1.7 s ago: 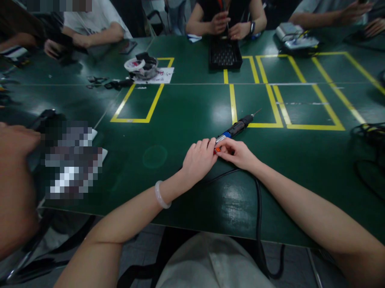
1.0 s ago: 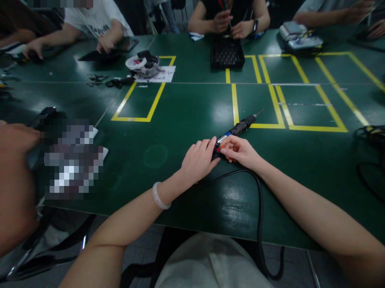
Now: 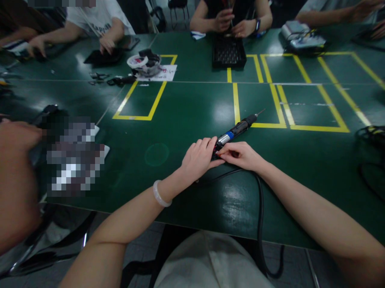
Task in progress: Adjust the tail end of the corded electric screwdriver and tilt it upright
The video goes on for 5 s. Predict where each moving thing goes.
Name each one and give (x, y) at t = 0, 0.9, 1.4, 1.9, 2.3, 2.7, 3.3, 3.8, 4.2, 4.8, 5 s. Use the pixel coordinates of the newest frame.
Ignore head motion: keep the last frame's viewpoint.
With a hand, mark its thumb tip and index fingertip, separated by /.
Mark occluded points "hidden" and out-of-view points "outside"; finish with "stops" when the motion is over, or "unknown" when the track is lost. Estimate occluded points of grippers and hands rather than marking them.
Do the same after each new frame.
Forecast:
black and blue corded electric screwdriver: (224, 139) (210, 130) (147, 105) (129, 105) (129, 106) (142, 111) (206, 134) (224, 140) stops
left hand: (222, 161)/(216, 139) (205, 144)/(201, 129) (152, 116)/(141, 111) (135, 115)/(121, 110) (138, 115)/(123, 113) (145, 122)/(136, 119) (202, 147)/(199, 136) (220, 158)/(217, 140) (219, 158)/(217, 139) (223, 163)/(216, 139) (222, 157)/(217, 139)
right hand: (221, 157)/(219, 158) (225, 147)/(223, 152) (224, 149)/(221, 153) (223, 150)/(220, 152) (223, 150)/(220, 153) (222, 150)/(220, 153) (219, 153)/(218, 150) (221, 146)/(224, 148) (219, 154)/(223, 151) (220, 160)/(222, 165) (221, 157)/(221, 161)

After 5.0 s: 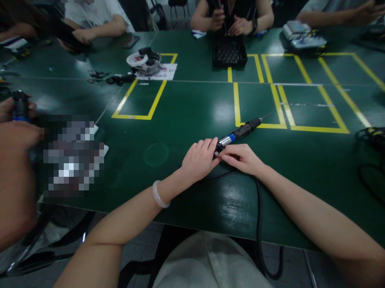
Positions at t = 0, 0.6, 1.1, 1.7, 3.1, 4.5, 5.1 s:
black and blue corded electric screwdriver: (226, 141) (206, 130) (147, 108) (126, 103) (198, 130) (222, 140) (222, 140)
left hand: (222, 157)/(217, 140) (201, 143)/(197, 128) (151, 120)/(140, 113) (130, 114)/(116, 107) (196, 143)/(191, 133) (217, 161)/(215, 141) (215, 164)/(214, 140)
right hand: (221, 157)/(221, 161) (225, 147)/(224, 157) (223, 151)/(223, 157) (222, 152)/(222, 157) (220, 153)/(223, 156) (220, 158)/(215, 159) (217, 162)/(216, 162)

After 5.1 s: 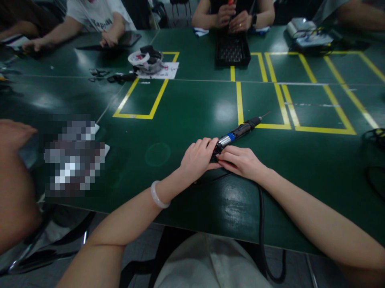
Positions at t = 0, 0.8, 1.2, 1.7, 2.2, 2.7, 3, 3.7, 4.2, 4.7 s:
black and blue corded electric screwdriver: (225, 141) (224, 141) (200, 126) (143, 106) (127, 103) (125, 103) (128, 106) (177, 120) (220, 137) (224, 139)
left hand: (218, 164)/(216, 141) (218, 156)/(215, 138) (197, 140)/(192, 125) (148, 119)/(137, 112) (132, 111)/(118, 109) (137, 114)/(118, 111) (132, 112)/(121, 113) (177, 130)/(170, 126) (215, 149)/(211, 137) (220, 155)/(215, 139)
right hand: (220, 163)/(218, 163) (232, 145)/(227, 153) (229, 146)/(226, 154) (227, 148)/(225, 156) (226, 149)/(225, 155) (226, 149)/(224, 156) (225, 150)/(224, 156) (225, 150)/(224, 156) (223, 155)/(220, 146) (221, 152)/(223, 152)

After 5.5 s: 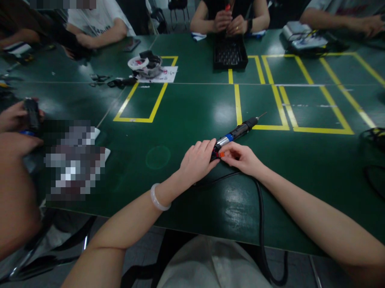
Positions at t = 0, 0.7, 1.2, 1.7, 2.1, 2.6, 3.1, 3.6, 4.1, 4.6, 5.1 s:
black and blue corded electric screwdriver: (223, 142) (223, 142) (224, 142) (221, 140) (195, 123) (141, 105) (130, 104) (133, 108) (173, 123) (226, 143) (226, 142)
left hand: (218, 159)/(215, 141) (221, 166)/(215, 141) (219, 158)/(216, 141) (215, 156)/(213, 138) (193, 136)/(186, 123) (147, 114)/(134, 112) (136, 116)/(123, 112) (139, 119)/(128, 115) (174, 135)/(167, 127) (218, 158)/(217, 144) (221, 162)/(219, 142)
right hand: (222, 158)/(220, 155) (221, 164)/(218, 163) (223, 160)/(217, 158) (226, 151)/(227, 157) (225, 153)/(224, 157) (225, 153)/(224, 158) (224, 153)/(223, 158) (223, 153)/(222, 158) (224, 153)/(223, 158) (220, 160)/(219, 156) (221, 152)/(222, 152)

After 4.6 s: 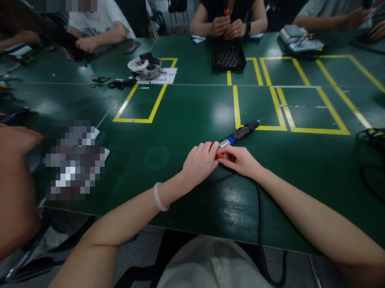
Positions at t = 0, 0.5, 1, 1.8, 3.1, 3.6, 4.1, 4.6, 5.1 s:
black and blue corded electric screwdriver: (224, 143) (224, 142) (225, 144) (225, 144) (146, 108) (137, 106) (138, 107) (174, 124) (223, 142)
left hand: (216, 158)/(216, 144) (219, 162)/(217, 142) (218, 162)/(217, 143) (223, 161)/(216, 143) (151, 119)/(139, 112) (142, 115)/(130, 110) (143, 117)/(133, 113) (174, 136)/(168, 129) (216, 157)/(215, 141)
right hand: (218, 160)/(218, 156) (219, 152)/(221, 152) (221, 162)/(216, 162) (222, 159)/(217, 161) (223, 154)/(226, 161) (223, 154)/(225, 161) (222, 154)/(224, 161) (221, 155)/(224, 161) (220, 160)/(217, 156)

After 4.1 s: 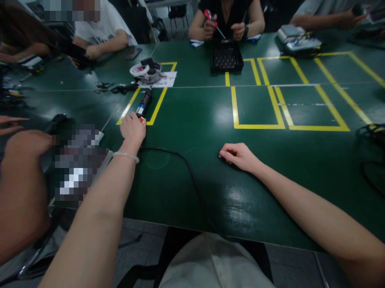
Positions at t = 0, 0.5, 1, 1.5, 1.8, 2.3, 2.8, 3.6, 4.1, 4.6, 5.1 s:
black and blue corded electric screwdriver: (140, 110) (174, 126) (222, 141) (222, 141) (223, 142) (222, 142) (211, 136) (137, 110) (136, 110) (140, 113) (178, 126)
left hand: (145, 119)/(135, 116) (174, 137)/(168, 130) (215, 156)/(214, 141) (216, 160)/(214, 141) (217, 161)/(214, 141) (219, 160)/(214, 141) (206, 150)/(203, 134) (142, 120)/(131, 115) (143, 120)/(132, 117) (143, 122)/(135, 119) (178, 137)/(172, 132)
right hand: (220, 153)/(222, 159) (219, 153)/(223, 160) (218, 159)/(215, 155) (219, 155)/(221, 153) (219, 160)/(216, 159) (219, 159)/(215, 159) (222, 151)/(222, 156) stops

